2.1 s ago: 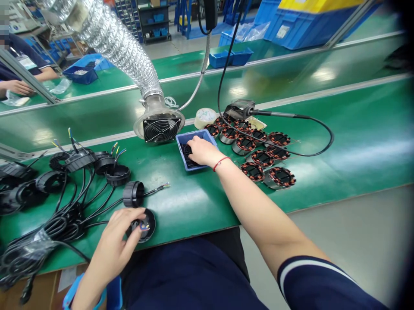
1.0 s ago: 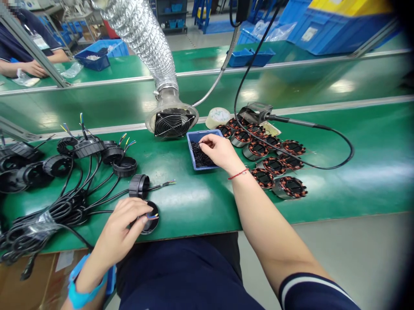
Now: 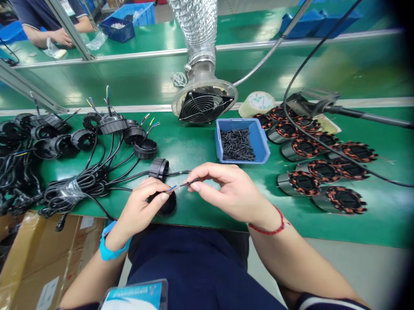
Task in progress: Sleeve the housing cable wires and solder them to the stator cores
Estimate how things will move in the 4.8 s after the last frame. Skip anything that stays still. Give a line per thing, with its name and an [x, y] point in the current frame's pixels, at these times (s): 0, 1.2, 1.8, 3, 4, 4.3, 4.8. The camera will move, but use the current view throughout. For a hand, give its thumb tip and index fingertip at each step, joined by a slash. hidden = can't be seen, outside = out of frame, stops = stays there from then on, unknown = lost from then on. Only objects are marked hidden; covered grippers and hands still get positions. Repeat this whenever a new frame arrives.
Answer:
short black wire sleeve: [184, 184] [186, 180] [185, 179] [190, 192] [172, 184] [173, 182] [172, 180]
left hand: [168, 194]/[173, 193] [175, 190]/[176, 195] [173, 189]/[174, 194] [177, 190]/[176, 198] [169, 189]/[168, 197] stops
right hand: [192, 184]/[188, 188] [186, 183]/[185, 183] [188, 179]/[183, 183] [193, 192]/[193, 198] [175, 180]/[168, 180] [176, 178]/[169, 179] [177, 175]/[167, 173]

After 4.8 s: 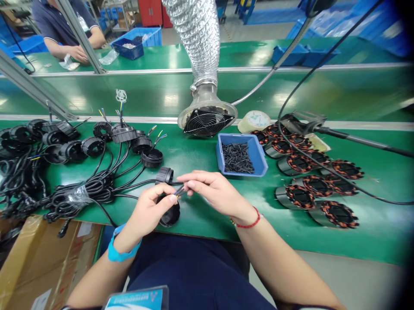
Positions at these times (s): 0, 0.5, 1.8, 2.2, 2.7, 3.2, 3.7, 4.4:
black round housing with wire leads: [152, 158] [152, 158] [152, 158] [152, 158] [152, 158] [152, 158] [129, 177] [157, 165]
left hand: [176, 195]/[177, 199] [170, 198]/[176, 198] [173, 194]/[176, 198] [154, 203]/[158, 200] [149, 231]/[159, 220] unknown
right hand: [186, 185]/[176, 183] [176, 192]/[172, 193] [178, 187]/[179, 188] [192, 187]/[190, 175] [226, 157]/[224, 152] [224, 151]/[219, 152] [227, 148]/[221, 149] [155, 128]/[153, 130]

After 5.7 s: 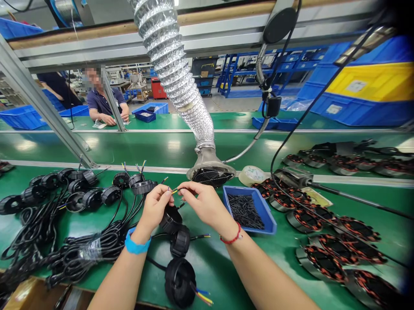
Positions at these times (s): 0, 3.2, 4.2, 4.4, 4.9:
black round housing with wire leads: [171, 220] hidden [174, 228] [174, 228] [180, 228]
right hand: [182, 191]/[175, 193] [192, 213]/[184, 206] [185, 189]/[178, 191] [184, 191]/[176, 194] unknown

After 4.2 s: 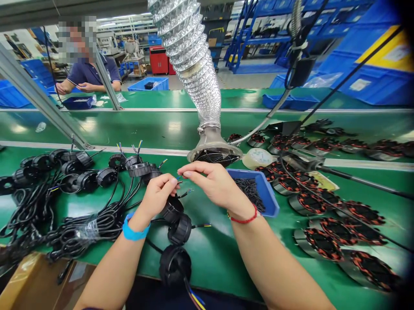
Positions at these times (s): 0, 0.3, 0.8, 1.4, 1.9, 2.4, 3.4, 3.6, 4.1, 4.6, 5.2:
black round housing with wire leads: [172, 209] [172, 209] [166, 214] [166, 214] [171, 208] [171, 209] [166, 220] [166, 219] [167, 217] [169, 212] [168, 213]
short black wire sleeve: hidden hidden hidden hidden [189, 176] [183, 176] [182, 185] [179, 184] [176, 182] [169, 185] [175, 186]
left hand: [179, 179]/[178, 189] [179, 180]/[178, 190] [174, 182]/[177, 183] [172, 182]/[170, 182] [176, 181]/[173, 183] [177, 183]/[174, 184] [179, 190]/[176, 190] [179, 189]/[175, 190] [177, 189]/[177, 186] [172, 188]/[173, 190] [175, 191]/[176, 192]

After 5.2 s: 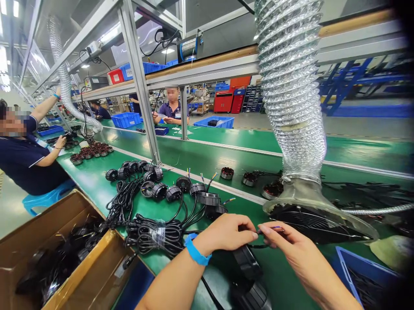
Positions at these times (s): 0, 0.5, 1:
left hand: [258, 239]/[257, 240] [259, 234]/[258, 240] [178, 213]/[170, 195]
right hand: [260, 226]/[259, 226] [266, 231]/[264, 226] outside

